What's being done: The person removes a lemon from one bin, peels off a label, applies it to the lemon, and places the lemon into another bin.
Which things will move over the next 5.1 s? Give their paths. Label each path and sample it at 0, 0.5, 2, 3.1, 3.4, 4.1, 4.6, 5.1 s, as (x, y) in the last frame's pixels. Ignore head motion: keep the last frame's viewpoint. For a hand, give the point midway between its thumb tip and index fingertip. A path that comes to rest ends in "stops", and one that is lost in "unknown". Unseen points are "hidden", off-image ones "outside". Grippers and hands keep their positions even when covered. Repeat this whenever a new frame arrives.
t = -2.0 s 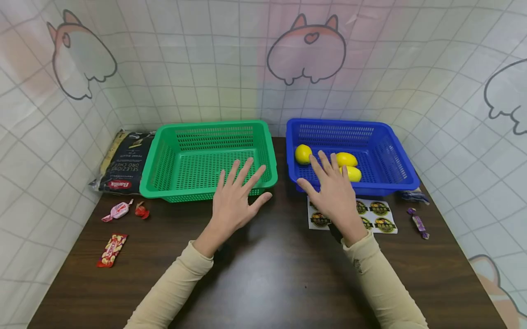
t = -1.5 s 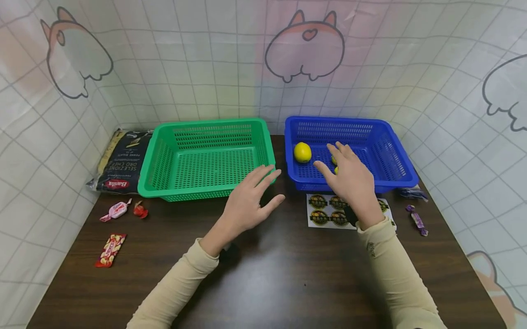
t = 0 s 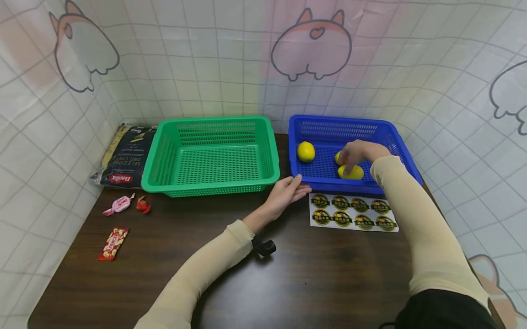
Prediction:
yellow lemon: (351, 172) (351, 174) (321, 181) (294, 215) stops
round black and gold sticker: (321, 217) (321, 217) (321, 217) (320, 217) (320, 217) (318, 210) (297, 208) (295, 211)
left hand: (301, 181) (298, 181) (303, 183) (294, 206) (294, 206) (289, 201) stops
right hand: (336, 168) (340, 170) (317, 176) (321, 217) (319, 216) (316, 208) (298, 204) (295, 206)

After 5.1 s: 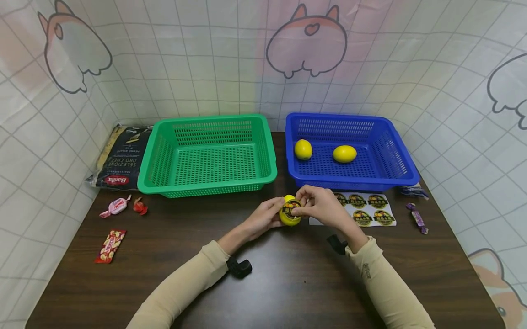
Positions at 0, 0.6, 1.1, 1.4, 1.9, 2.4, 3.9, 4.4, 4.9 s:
yellow lemon: (290, 211) (290, 213) (288, 207) (289, 209) (288, 212) (287, 216) (229, 142) (196, 122) (193, 152)
round black and gold sticker: (292, 210) (292, 214) (289, 208) (291, 211) (289, 214) (287, 215) (233, 141) (203, 122) (199, 151)
left hand: (287, 199) (292, 205) (288, 198) (289, 199) (286, 201) (284, 203) (225, 135) (196, 119) (194, 144)
right hand: (292, 205) (292, 207) (288, 202) (287, 203) (289, 205) (289, 205) (272, 168) stops

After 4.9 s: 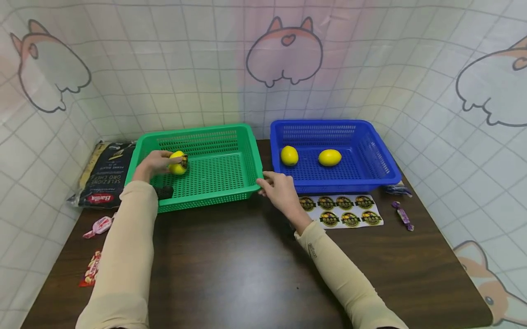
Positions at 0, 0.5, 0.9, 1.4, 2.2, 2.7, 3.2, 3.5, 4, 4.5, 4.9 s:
round black and gold sticker: (184, 162) (181, 165) (170, 162) stops
left hand: (180, 156) (176, 156) (182, 148) (209, 149) (249, 209) (265, 214) (271, 200) (276, 191) (281, 182) (282, 183) (285, 185)
right hand: (258, 175) (258, 175) (259, 174) (261, 176) (268, 217) (276, 219) (292, 187) (296, 163) (292, 142) (288, 142) (287, 155)

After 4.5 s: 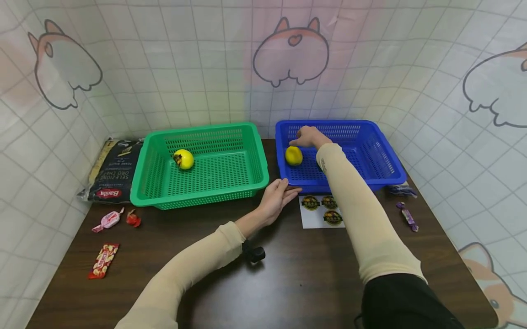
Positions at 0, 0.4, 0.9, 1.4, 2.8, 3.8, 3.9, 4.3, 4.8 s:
yellow lemon: (294, 155) (294, 156) (296, 152) (292, 151) (278, 218) (280, 221) (279, 220) stops
left hand: (286, 182) (290, 184) (291, 183) (291, 182) (280, 209) (281, 212) (280, 212) stops
right hand: (293, 141) (291, 155) (292, 151) (290, 151) (309, 201) (308, 206) (307, 205) (306, 205) (302, 200)

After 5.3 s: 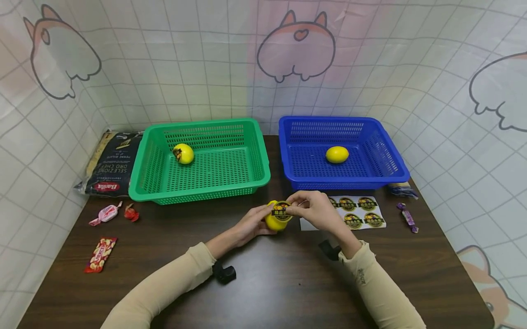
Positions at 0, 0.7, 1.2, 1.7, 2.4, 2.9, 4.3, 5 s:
yellow lemon: (277, 217) (276, 217) (275, 212) (277, 214) (275, 213) (268, 208) (201, 115) (205, 151)
round black and gold sticker: (282, 211) (279, 215) (276, 212) (278, 213) (275, 212) (269, 207) (203, 112) (210, 149)
left hand: (275, 204) (277, 205) (280, 205) (278, 203) (274, 199) (267, 194) (200, 109) (209, 149)
right hand: (285, 205) (281, 209) (278, 205) (277, 205) (278, 201) (277, 195) (265, 172) (266, 172)

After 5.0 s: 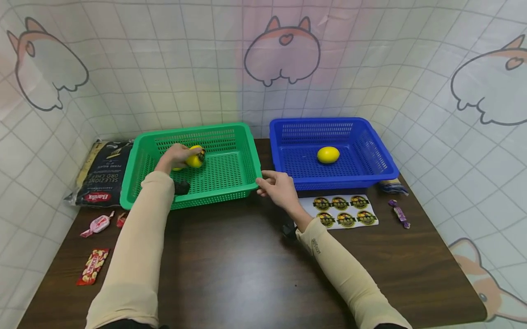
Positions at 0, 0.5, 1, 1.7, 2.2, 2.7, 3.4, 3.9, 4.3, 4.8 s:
yellow lemon: (195, 156) (197, 162) (212, 163) stops
left hand: (201, 154) (200, 159) (197, 149) (213, 141) (233, 165) (248, 199) (262, 212) (270, 202) (283, 188) (287, 181)
right hand: (258, 175) (257, 175) (258, 175) (257, 174) (258, 175) (261, 199) (270, 224) (284, 216) (307, 164) (321, 131)

